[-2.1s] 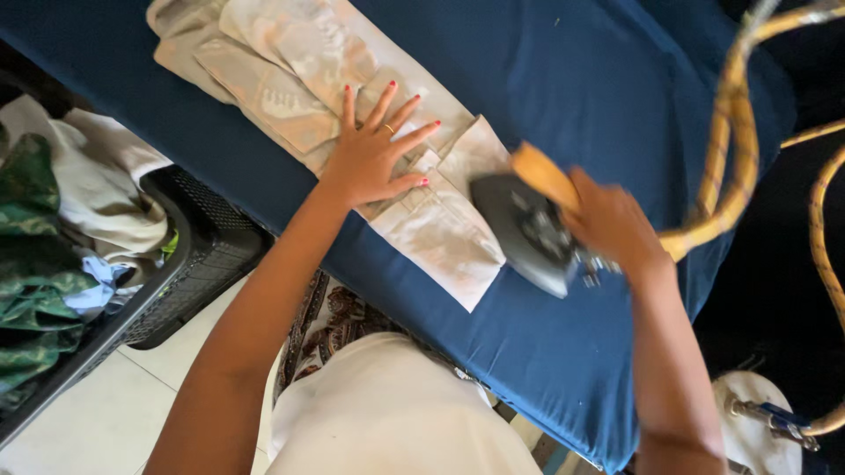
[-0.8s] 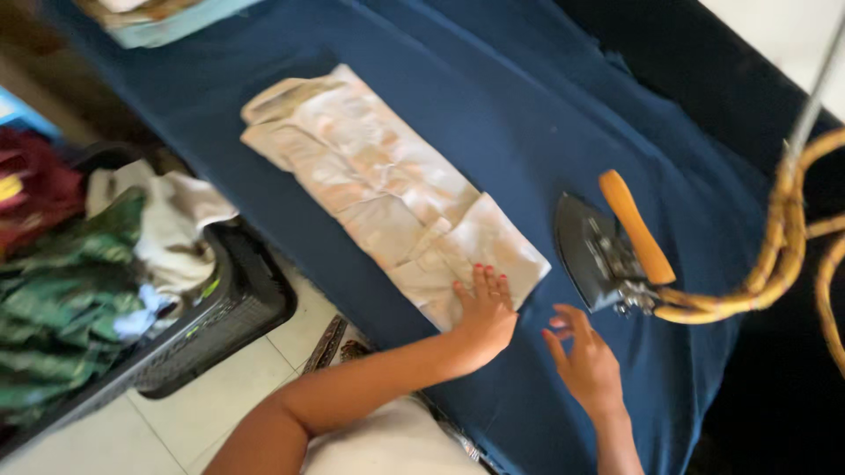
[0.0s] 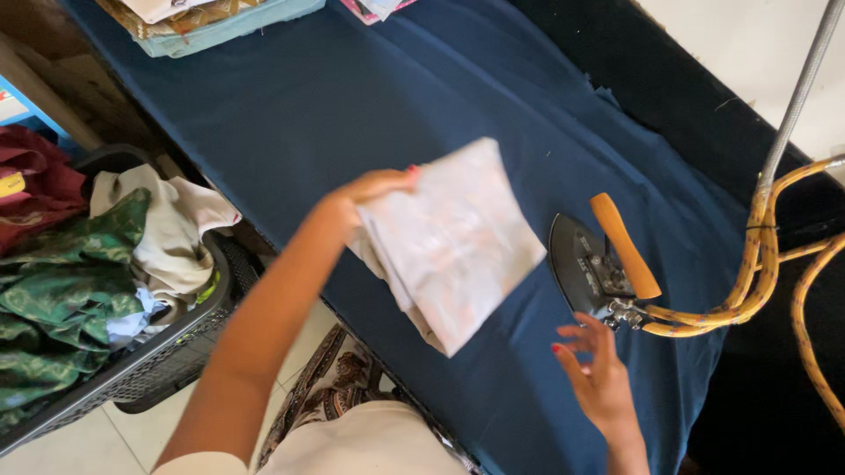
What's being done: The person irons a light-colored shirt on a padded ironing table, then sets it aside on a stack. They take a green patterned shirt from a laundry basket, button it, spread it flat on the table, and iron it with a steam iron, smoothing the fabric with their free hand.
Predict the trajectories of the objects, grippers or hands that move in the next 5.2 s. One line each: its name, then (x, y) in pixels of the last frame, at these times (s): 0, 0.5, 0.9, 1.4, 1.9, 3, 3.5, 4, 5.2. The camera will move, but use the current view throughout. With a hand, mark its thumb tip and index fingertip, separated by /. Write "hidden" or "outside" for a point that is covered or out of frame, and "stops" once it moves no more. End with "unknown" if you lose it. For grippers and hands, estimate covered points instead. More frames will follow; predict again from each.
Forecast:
light cream collared shirt: (449, 244) (418, 239) (425, 239) (436, 254) (440, 239) (441, 247) (436, 243) (433, 239) (446, 247)
steam iron with wooden handle: (597, 267) (597, 267) (597, 267) (597, 267) (591, 275) (468, 185) (541, 294) (497, 291) (399, 204)
left hand: (417, 172)/(422, 191) (364, 200)/(372, 180) (372, 186)/(374, 163) (430, 176)/(420, 167) (506, 283)/(508, 235) (374, 190)/(369, 192) (374, 192)/(368, 197) (369, 183)/(361, 187) (343, 159)/(353, 165)
right hand: (558, 349)/(580, 317) (406, 329)/(422, 282) (405, 344)/(401, 318) (514, 257)/(526, 266) (611, 246)/(628, 256) (477, 141)/(498, 153) (556, 267)/(578, 272) (524, 277)/(540, 283) (401, 169)/(433, 178)

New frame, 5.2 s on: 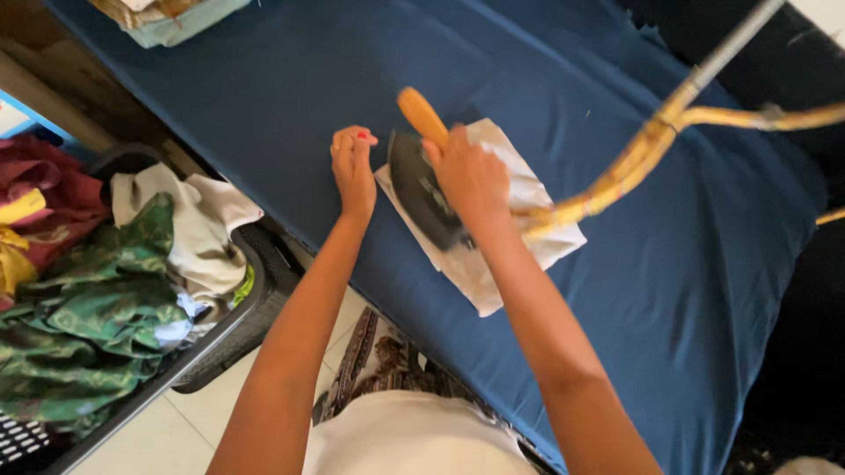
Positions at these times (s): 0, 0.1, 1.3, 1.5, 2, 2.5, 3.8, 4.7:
light cream collared shirt: (478, 222) (478, 222) (474, 224) (468, 219) (467, 216) (477, 227) (465, 220) (487, 206)
steam iron with wooden handle: (428, 182) (426, 179) (478, 164) (489, 194) (546, 265) (498, 152) (471, 210) (489, 284)
left hand: (362, 136)/(372, 141) (359, 133)/(373, 137) (400, 164)/(389, 166) (395, 164)/(385, 168) (405, 165)/(396, 167) (394, 161)/(388, 162) (395, 157)/(388, 161) (404, 168)/(416, 146)
right hand: (426, 143)/(461, 149) (417, 137)/(450, 141) (485, 118)/(514, 122) (503, 155)/(530, 152) (569, 248)/(600, 251) (504, 107)/(536, 108) (483, 181)/(512, 173) (502, 282)/(537, 276)

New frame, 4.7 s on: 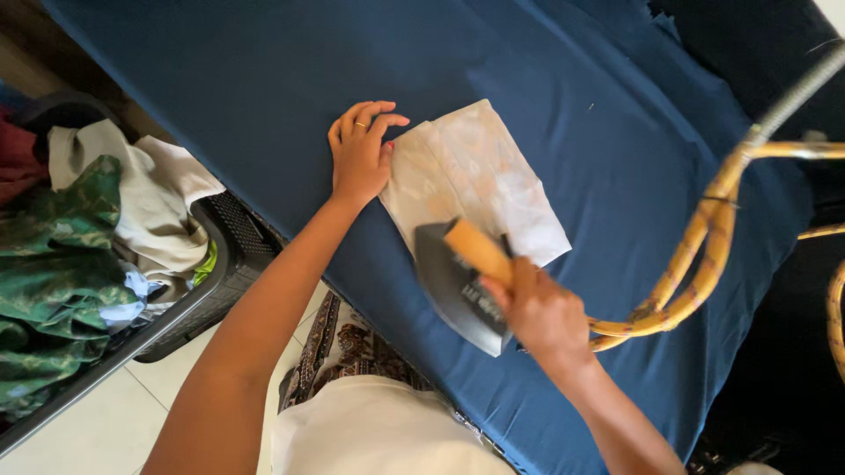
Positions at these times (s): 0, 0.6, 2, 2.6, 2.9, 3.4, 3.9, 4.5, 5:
light cream collared shirt: (473, 198) (461, 205) (465, 193) (502, 154) (467, 208) (464, 202) (459, 201) (463, 201) (456, 202)
steam iron with wooden handle: (467, 280) (512, 154) (628, 265) (628, 265) (628, 265) (628, 265) (628, 265) (613, 264) (546, 256)
left hand: (388, 147)/(402, 124) (377, 142)/(408, 122) (460, 198)/(443, 168) (457, 83)/(479, 97) (403, 98)/(381, 81) (408, 148)/(403, 134) (402, 156)/(391, 149) (495, 302)/(509, 254) (473, 229)/(486, 178)
right hand: (482, 281)/(518, 277) (533, 109)/(560, 123) (530, 225)/(558, 212) (493, 268)/(471, 226) (509, 281)/(496, 267) (525, 198)/(540, 197) (518, 195)/(541, 184) (641, 235)/(648, 249) (583, 227)/(593, 236)

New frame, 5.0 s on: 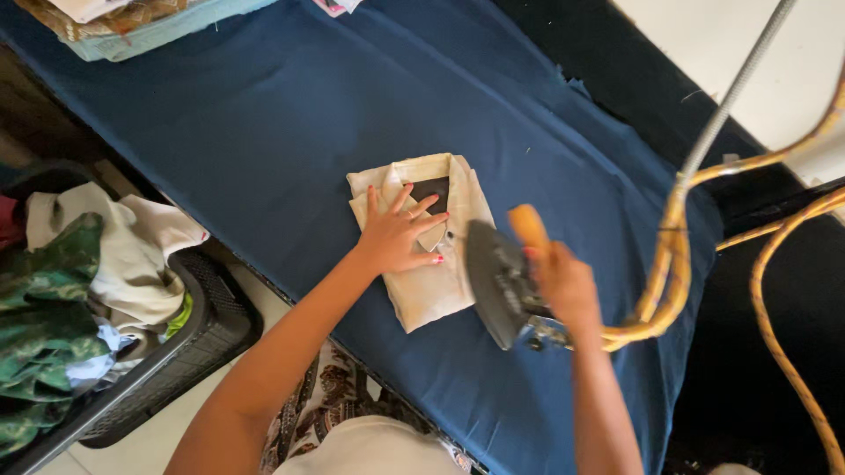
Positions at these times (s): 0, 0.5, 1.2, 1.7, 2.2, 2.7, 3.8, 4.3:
light cream collared shirt: (422, 240) (428, 242) (428, 240) (419, 238) (431, 230) (427, 233) (459, 267) (360, 172)
steam iron with wooden handle: (507, 280) (481, 205) (538, 329) (419, 226) (421, 306) (508, 316) (585, 260) (585, 260)
left hand: (440, 263)/(447, 217) (437, 263)/(442, 216) (355, 199)/(354, 185) (343, 195)/(346, 186) (370, 211)/(350, 171) (369, 198)/(348, 162) (434, 310)/(419, 284) (327, 186)/(318, 130)
right hand: (534, 250)/(545, 259) (495, 161)/(519, 174) (569, 313)/(571, 313) (419, 187)/(448, 190) (419, 292)/(442, 271) (525, 288)/(554, 293) (500, 288)/(505, 280) (409, 190)/(415, 176)

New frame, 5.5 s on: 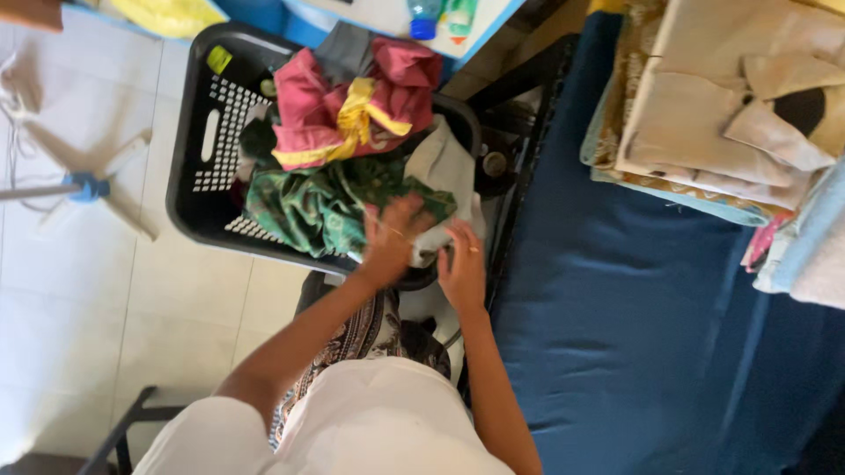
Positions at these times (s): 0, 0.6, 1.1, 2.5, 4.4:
green patterned shirt: (337, 201) (368, 231) (689, 358) (635, 407) outside
left hand: (414, 240)/(425, 219) (410, 271)/(383, 229) (500, 339)/(520, 312) (567, 428)/(605, 423) outside
right hand: (440, 248)/(449, 229) (452, 263)/(464, 264) outside outside outside

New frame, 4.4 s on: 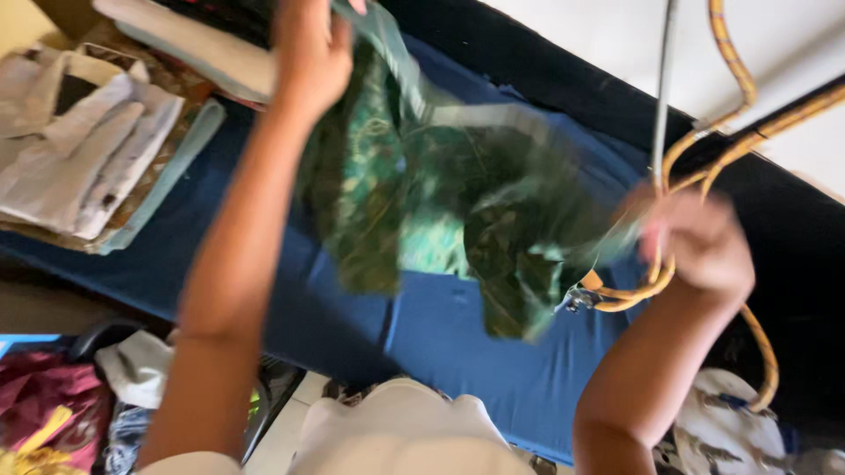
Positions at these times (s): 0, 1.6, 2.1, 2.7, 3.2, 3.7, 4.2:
green patterned shirt: (449, 198) (475, 237) (458, 126) (349, 223) (340, 229) (327, 234) (354, 238)
left hand: (355, 31)/(355, 24) (385, 196)/(394, 170) unknown
right hand: (650, 203)/(645, 196) (596, 189)/(614, 167) (798, 185)/(786, 189) (493, 340)/(497, 325) (445, 300)/(434, 288) (400, 266)/(408, 237) (528, 247)/(544, 257)

